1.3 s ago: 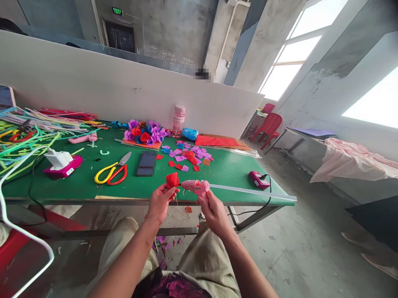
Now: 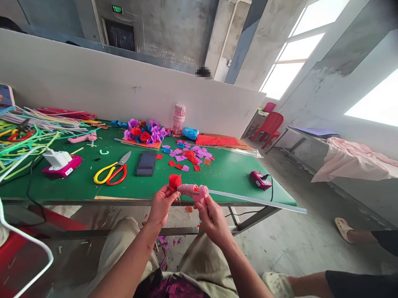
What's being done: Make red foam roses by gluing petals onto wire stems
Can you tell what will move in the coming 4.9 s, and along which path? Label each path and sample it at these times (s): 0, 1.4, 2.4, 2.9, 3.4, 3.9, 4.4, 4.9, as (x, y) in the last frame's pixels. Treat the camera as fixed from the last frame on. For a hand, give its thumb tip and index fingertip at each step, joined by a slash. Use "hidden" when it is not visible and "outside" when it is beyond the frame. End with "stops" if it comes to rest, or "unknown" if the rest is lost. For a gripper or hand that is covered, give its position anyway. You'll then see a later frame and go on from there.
pink corded hot glue gun: (194, 191) (194, 192) (192, 192) (199, 189) (203, 190) (227, 178) (224, 177) (227, 179)
left hand: (180, 192)/(178, 186) (182, 193)/(180, 188) (183, 194)/(181, 188) (183, 193)/(181, 188) (182, 194)/(180, 189) (178, 193)/(176, 187) (177, 196)/(174, 184) (183, 200)/(174, 183)
right hand: (199, 204)/(195, 198) (199, 205)/(194, 197) (197, 204)/(193, 197) (204, 197)/(199, 205) (208, 198)/(201, 202) (226, 176)/(224, 183) (223, 176)/(221, 179) (180, 202)/(175, 196)

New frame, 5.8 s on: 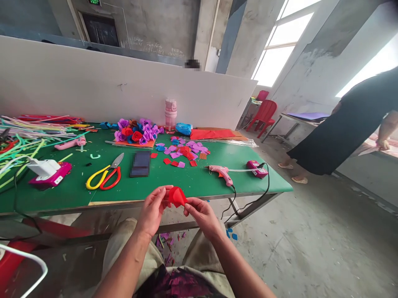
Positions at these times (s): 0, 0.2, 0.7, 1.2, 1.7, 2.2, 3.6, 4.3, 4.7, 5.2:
red foam rose on wire stem: (177, 197) (179, 196) (177, 194) (176, 193) (179, 191) (173, 192) (171, 191) (173, 190) (171, 190) (175, 192)
left hand: (165, 189)/(171, 188) (168, 191)/(173, 190) (179, 201)/(180, 194) (179, 200)/(179, 192) (174, 197)/(175, 193) (180, 201)/(180, 200) (179, 202)/(178, 201) (180, 202)/(180, 202) (179, 200)/(178, 200) (182, 205)/(183, 205)
right hand: (185, 204)/(181, 204) (187, 204)/(184, 206) (187, 203)/(185, 206) (184, 203)/(184, 206) (186, 199)/(186, 205) (181, 202)/(180, 207) (182, 200)/(176, 196) (181, 205)/(177, 196) (180, 210)/(178, 195) (182, 199)/(179, 200)

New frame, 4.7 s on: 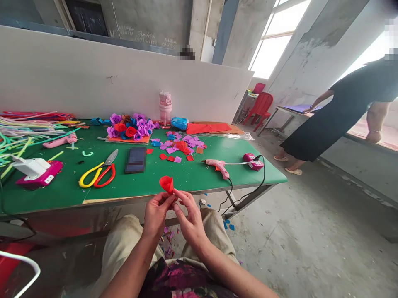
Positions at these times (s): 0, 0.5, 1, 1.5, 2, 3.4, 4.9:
red foam rose on wire stem: (167, 185) (171, 187) (172, 187) (170, 187) (171, 188) (182, 204) (179, 199)
left hand: (176, 195)/(175, 195) (179, 199)/(180, 200) (179, 199)/(178, 199) (178, 198)/(176, 198) (175, 197)/(175, 197) (182, 210)/(181, 208) (176, 207)/(179, 206)
right hand: (177, 205)/(174, 190) (178, 193)/(175, 195) (179, 192)/(174, 196) (185, 189)/(175, 191) (182, 200)/(177, 191) (178, 207)/(173, 207) (175, 211)/(172, 209)

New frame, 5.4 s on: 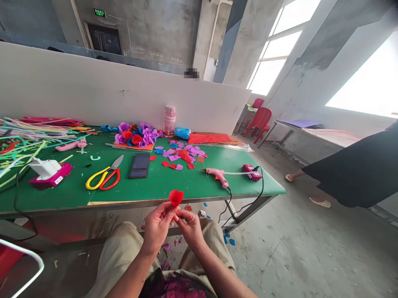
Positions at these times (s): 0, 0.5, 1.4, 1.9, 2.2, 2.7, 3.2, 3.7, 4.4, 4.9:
red foam rose on wire stem: (176, 199) (178, 199) (175, 134) (168, 135) (163, 134) (169, 136) stops
left hand: (177, 208)/(179, 206) (176, 207)/(179, 206) (175, 141)/(176, 142) (170, 141)/(170, 142) (166, 140)/(165, 143) (168, 143)/(169, 144) stops
right hand: (173, 216)/(169, 219) (173, 214)/(169, 219) (194, 162)/(190, 164) (181, 155)/(184, 149) (182, 150)/(182, 153) (178, 145)/(178, 147) (175, 141)/(177, 143) (184, 155)/(185, 157) (186, 141)/(186, 144) (178, 138)/(177, 137)

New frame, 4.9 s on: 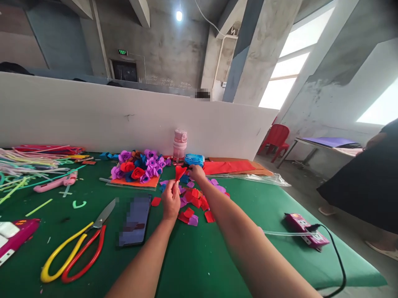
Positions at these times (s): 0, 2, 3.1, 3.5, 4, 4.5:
red foam rose on wire stem: (180, 172) (176, 170) (200, 184) (194, 182) (198, 186) (199, 187)
red foam petal: hidden (191, 194) (203, 191) (199, 188) (203, 189) (204, 190)
left hand: (177, 182)/(180, 185) (177, 180)/(178, 180) (192, 192)/(195, 190) (189, 188)/(190, 188) (189, 190)/(192, 189) (190, 191)/(194, 190)
right hand: (189, 168)/(188, 166) (195, 192)/(192, 196) (195, 192)/(194, 188) (207, 184)/(199, 180) (206, 184)/(198, 183) (208, 184)/(199, 192)

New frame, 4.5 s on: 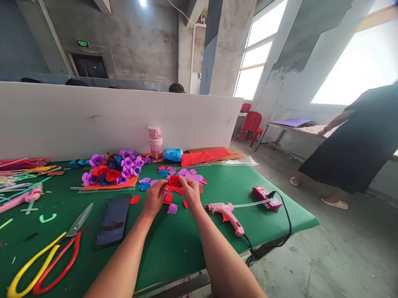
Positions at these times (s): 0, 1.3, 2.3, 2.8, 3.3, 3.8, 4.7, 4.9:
right hand: (180, 176)/(174, 185) (178, 178)/(175, 181) (175, 182)/(173, 184) (176, 181)/(175, 180) (178, 178)/(179, 181) (171, 187)/(169, 183) (172, 186)/(172, 176) (171, 186)/(171, 177)

